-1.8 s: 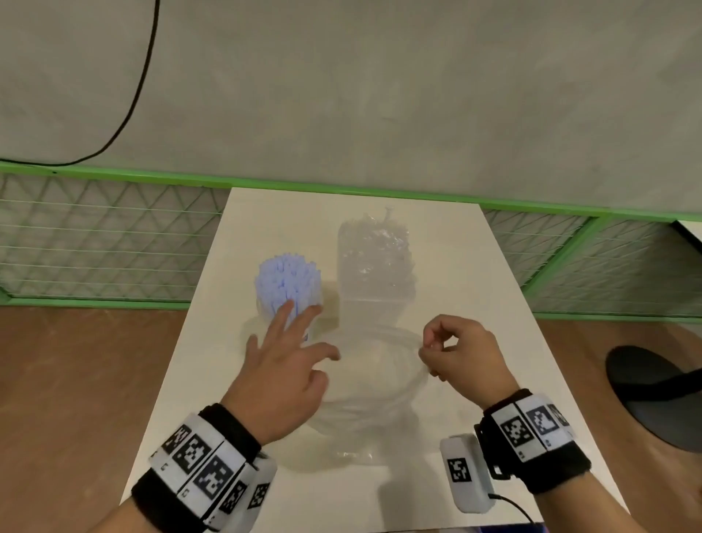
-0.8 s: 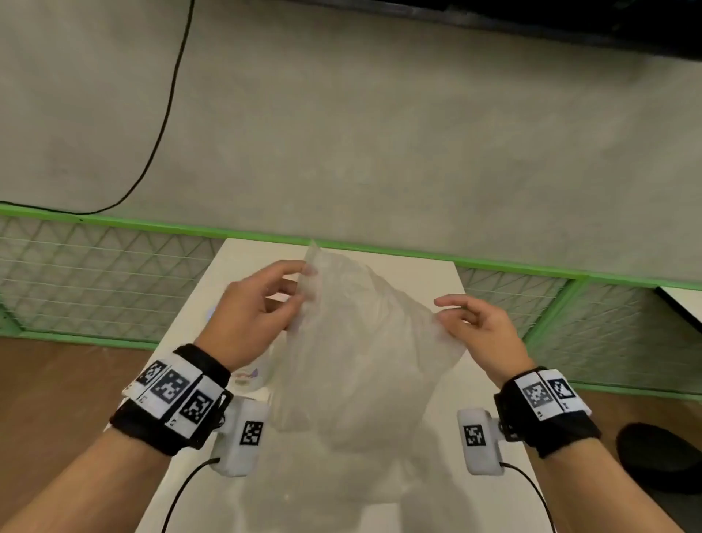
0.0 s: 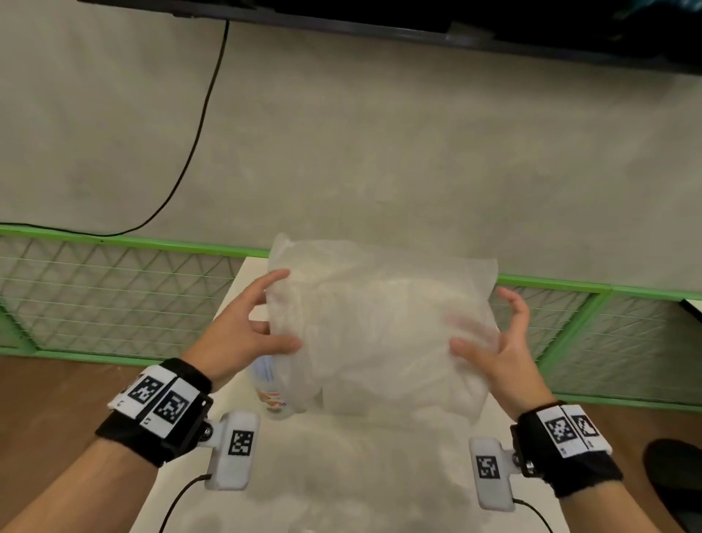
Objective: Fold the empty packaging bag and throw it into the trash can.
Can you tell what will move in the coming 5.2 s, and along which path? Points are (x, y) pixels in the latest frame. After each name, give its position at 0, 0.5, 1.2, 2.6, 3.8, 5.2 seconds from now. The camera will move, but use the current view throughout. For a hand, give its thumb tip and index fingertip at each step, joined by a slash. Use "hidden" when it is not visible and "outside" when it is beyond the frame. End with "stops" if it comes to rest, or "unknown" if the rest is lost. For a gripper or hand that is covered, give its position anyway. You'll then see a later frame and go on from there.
translucent plastic packaging bag: (382, 327) (380, 315) (353, 327) (391, 360) (390, 305) (374, 378)
left hand: (301, 347)/(295, 273) (312, 375)/(315, 278) (363, 340)/(353, 284) (320, 336)/(338, 325) (363, 369)/(328, 309) (365, 388)/(363, 362)
right hand: (451, 342)/(492, 295) (403, 349)/(454, 297) (373, 361)/(376, 306) (439, 341)/(427, 328) (451, 323)/(404, 316) (420, 332)/(392, 319)

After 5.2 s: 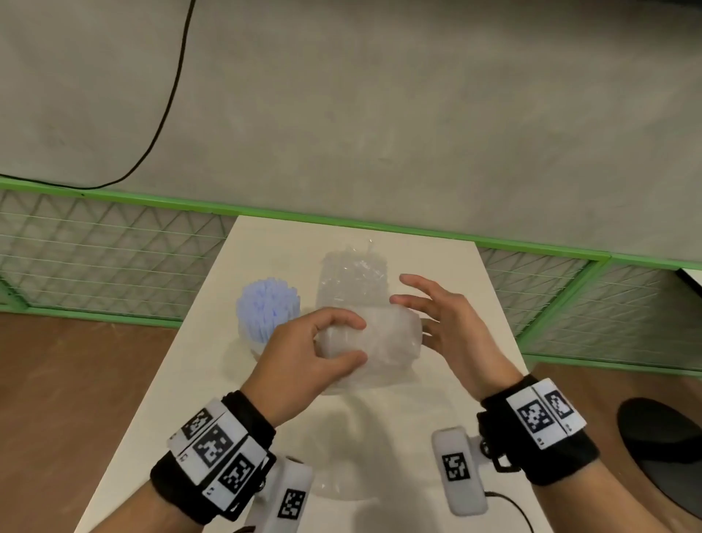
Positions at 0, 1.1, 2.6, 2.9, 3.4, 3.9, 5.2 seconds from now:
translucent plastic packaging bag: (375, 343) (262, 411) hidden hidden hidden hidden hidden
clear plastic packaging bag: (362, 451) (353, 430) (401, 369) (394, 359) (385, 339) (395, 321) (361, 381)
left hand: (366, 353)/(364, 326) (262, 434)/(270, 397) (343, 369)/(345, 320) (344, 371)/(346, 296) (352, 372)/(336, 276) (353, 340)/(363, 299) (336, 391)/(370, 343)
right hand: (425, 296)/(395, 282) (410, 437)/(406, 441) (465, 335)/(470, 329) (438, 384)/(440, 293) (403, 389)/(451, 276) (401, 372)/(460, 260) (396, 349)/(393, 336)

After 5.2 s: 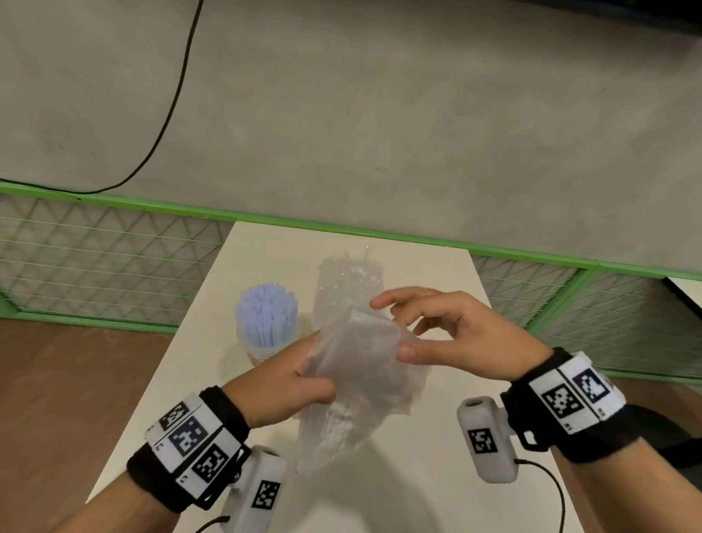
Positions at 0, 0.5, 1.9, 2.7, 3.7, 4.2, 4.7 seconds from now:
clear plastic packaging bag: (360, 379) (365, 374) (353, 383) (354, 375) (339, 344) (315, 361) hidden
left hand: (334, 392)/(367, 346) (339, 387)/(377, 352) (355, 380)/(363, 366) (369, 394)/(354, 368) (338, 344)/(326, 315) (332, 385)/(335, 334) unknown
right hand: (392, 351)/(390, 338) (382, 340)/(363, 326) (393, 406)/(366, 327) (392, 315)/(365, 331) (348, 320)/(321, 318) (330, 367)/(318, 346) unknown

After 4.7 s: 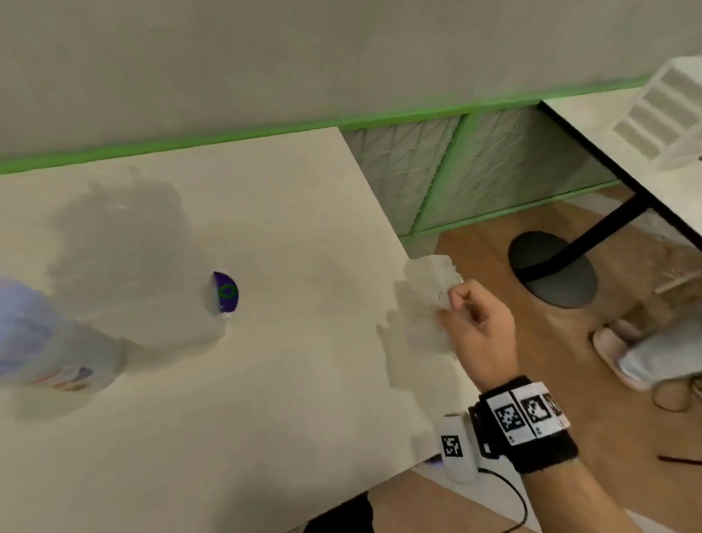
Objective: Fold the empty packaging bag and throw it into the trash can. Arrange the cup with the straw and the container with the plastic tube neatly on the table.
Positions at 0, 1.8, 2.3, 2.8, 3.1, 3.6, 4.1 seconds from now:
cup of blue straws: (49, 343) (49, 343) (51, 324) (102, 296) (109, 254) (114, 154) (123, 129)
clear container of plastic tubes: (137, 269) (137, 269) (137, 269) (206, 253) (199, 218) (194, 126) (185, 103)

